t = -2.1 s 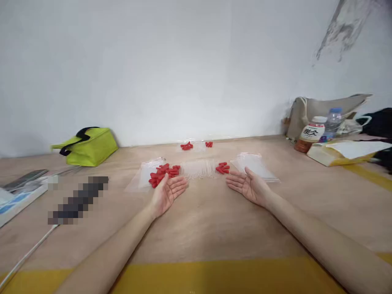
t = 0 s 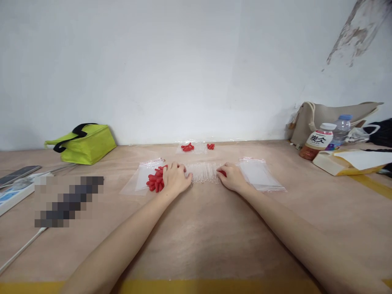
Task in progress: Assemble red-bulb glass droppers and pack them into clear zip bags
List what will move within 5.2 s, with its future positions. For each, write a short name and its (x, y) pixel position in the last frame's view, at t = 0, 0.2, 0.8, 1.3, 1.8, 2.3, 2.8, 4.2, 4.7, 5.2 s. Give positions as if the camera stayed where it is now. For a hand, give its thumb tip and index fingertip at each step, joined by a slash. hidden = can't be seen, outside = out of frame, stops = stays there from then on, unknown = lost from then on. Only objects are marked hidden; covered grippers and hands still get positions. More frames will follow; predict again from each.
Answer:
red rubber bulb: hidden (223, 169) (223, 178) (220, 179) (216, 187) (221, 189) (220, 193) (225, 173) (238, 159) (231, 165)
clear glass dropper tube: hidden hidden hidden (202, 184) (204, 188) (209, 191) (208, 194) (213, 184) hidden hidden
left hand: (190, 172)/(185, 173) (188, 166)/(181, 166) (186, 166)/(181, 166) (196, 189)/(200, 186) (197, 190)/(204, 188) (200, 195)/(210, 190) (199, 197)/(211, 192) (207, 194)/(208, 184) (204, 195)/(207, 191) (194, 187)/(193, 187)
right hand: (219, 172)/(217, 173) (222, 169)/(217, 166) (223, 176)/(224, 175) (220, 182)/(217, 180) (216, 191)/(211, 187) (215, 193)/(213, 193) (215, 196)/(213, 197) (222, 172)/(223, 171) (234, 159)/(234, 160) (226, 176)/(226, 175)

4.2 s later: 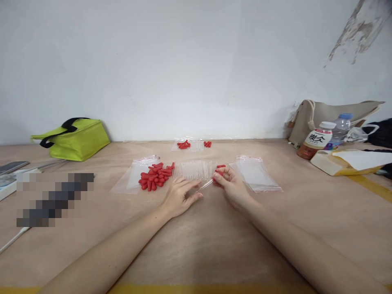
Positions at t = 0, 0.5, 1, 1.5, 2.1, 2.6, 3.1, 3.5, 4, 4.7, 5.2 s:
red rubber bulb: (219, 173) (234, 158) (227, 164) stops
clear glass dropper tube: (207, 184) hidden hidden hidden hidden (234, 174) stops
red rubber bulb: hidden hidden (223, 170) (224, 170) (228, 173) (216, 186) (215, 189) (214, 194) (214, 193) (217, 194) (217, 196)
clear glass dropper tube: hidden hidden hidden hidden hidden (201, 186) (202, 190) (202, 192) (203, 194) stops
left hand: (201, 194)/(202, 184) (198, 195)/(201, 191) (188, 187)/(186, 187) (184, 168)/(177, 169) (186, 163)/(182, 166) (194, 188)/(198, 186) (196, 192)/(201, 190) (197, 195)/(203, 192) (201, 195)/(205, 193) (198, 196)/(201, 195) (199, 197)/(202, 195)
right hand: (217, 171)/(219, 170) (230, 158)/(231, 159) (221, 175)/(222, 174) (223, 173)/(224, 175) (222, 176)/(221, 173) (212, 188)/(211, 187) (211, 194)/(206, 190) (211, 196)/(206, 197) (209, 197)/(205, 196) (213, 198)/(210, 199) (212, 199)/(210, 201)

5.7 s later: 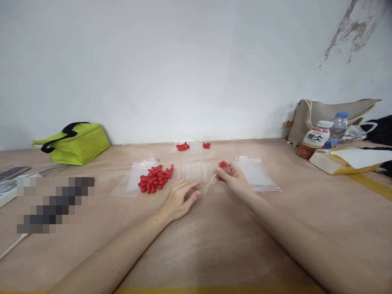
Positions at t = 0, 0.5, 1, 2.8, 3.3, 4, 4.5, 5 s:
red rubber bulb: (222, 166) (232, 162) stops
clear glass dropper tube: (211, 181) hidden hidden hidden (235, 174) stops
red rubber bulb: hidden hidden hidden (231, 157) (215, 183) (213, 188) (213, 193) (212, 196)
clear glass dropper tube: hidden hidden hidden hidden (195, 187) (203, 189) (203, 193) (202, 196)
left hand: (200, 193)/(202, 185) (197, 193)/(198, 192) (187, 186)/(183, 189) (209, 165)/(206, 167) (190, 190)/(195, 189) (197, 192)/(202, 190) (198, 194)/(203, 193) (202, 196)/(205, 195)
right hand: (218, 167)/(219, 164) (230, 165)/(232, 164) (204, 171)/(208, 172) (229, 157)/(229, 155) (215, 186)/(209, 184) (212, 192)/(206, 189) (212, 196)/(209, 196) (209, 198)/(205, 198)

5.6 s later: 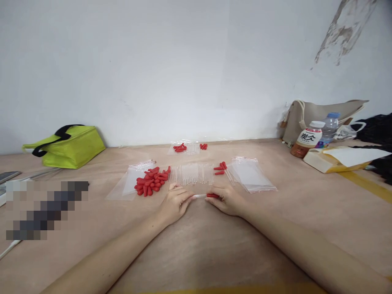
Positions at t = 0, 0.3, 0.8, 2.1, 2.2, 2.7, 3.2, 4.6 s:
red rubber bulb: (212, 195) (211, 196) (223, 164) stops
clear glass dropper tube: (199, 196) (199, 197) (207, 180) hidden hidden hidden hidden (230, 174)
red rubber bulb: (219, 173) (219, 173) hidden (216, 180) (217, 182) (218, 183) (217, 180) (214, 191)
clear glass dropper tube: hidden hidden hidden hidden hidden hidden (199, 184) (202, 192)
left hand: (194, 197)/(197, 197) (195, 198)/(198, 198) (195, 191)/(198, 183) (198, 173)/(194, 173) (202, 173)/(198, 172) (204, 171)/(199, 170) (187, 187)/(192, 186) (190, 196)/(201, 191)
right hand: (208, 199)/(208, 200) (208, 199)/(207, 202) (220, 163)/(219, 160) (217, 180)/(218, 180) (218, 183)/(218, 183) (218, 184)/(219, 185) (218, 182)/(212, 180) (212, 194)/(208, 195)

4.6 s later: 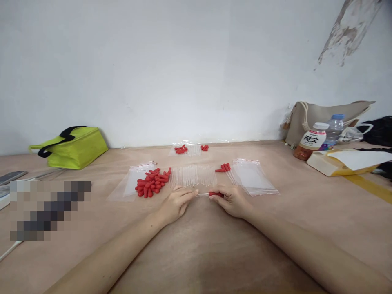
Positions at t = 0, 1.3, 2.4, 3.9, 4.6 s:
red rubber bulb: (214, 194) (217, 183) (222, 167) stops
clear glass dropper tube: (202, 194) (204, 191) hidden (230, 178) (230, 178)
red rubber bulb: (219, 171) (219, 171) hidden (217, 188) (214, 192)
left hand: (190, 199)/(201, 193) (199, 202)/(205, 190) (196, 198)/(194, 202) (188, 194)/(191, 196) (188, 196)/(199, 192)
right hand: (212, 197)/(208, 198) (212, 186)/(212, 182) (220, 169)/(220, 170) (217, 191)/(211, 189) (213, 196)/(209, 195)

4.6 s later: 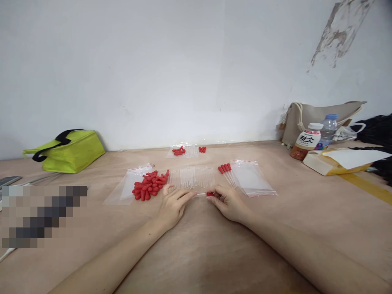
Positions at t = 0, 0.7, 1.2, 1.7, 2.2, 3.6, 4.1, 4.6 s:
red rubber bulb: (211, 194) (212, 199) (213, 202) (212, 203) (220, 171) hidden hidden hidden
clear glass dropper tube: (200, 194) (201, 199) (201, 202) (200, 204) (206, 184) hidden hidden hidden
red rubber bulb: hidden hidden hidden hidden hidden hidden (152, 177) (163, 182)
left hand: (186, 197)/(197, 193) (188, 201)/(200, 197) (189, 204)/(199, 200) (193, 206)/(201, 202) (195, 200)/(198, 185) (160, 175)/(156, 174) (160, 175)/(156, 177) unknown
right hand: (210, 197)/(207, 197) (210, 202)/(207, 203) (208, 205)/(208, 207) (206, 206)/(207, 207) (216, 171)/(217, 165) (215, 174)/(216, 176) (215, 171)/(216, 176) (223, 175)/(224, 178)

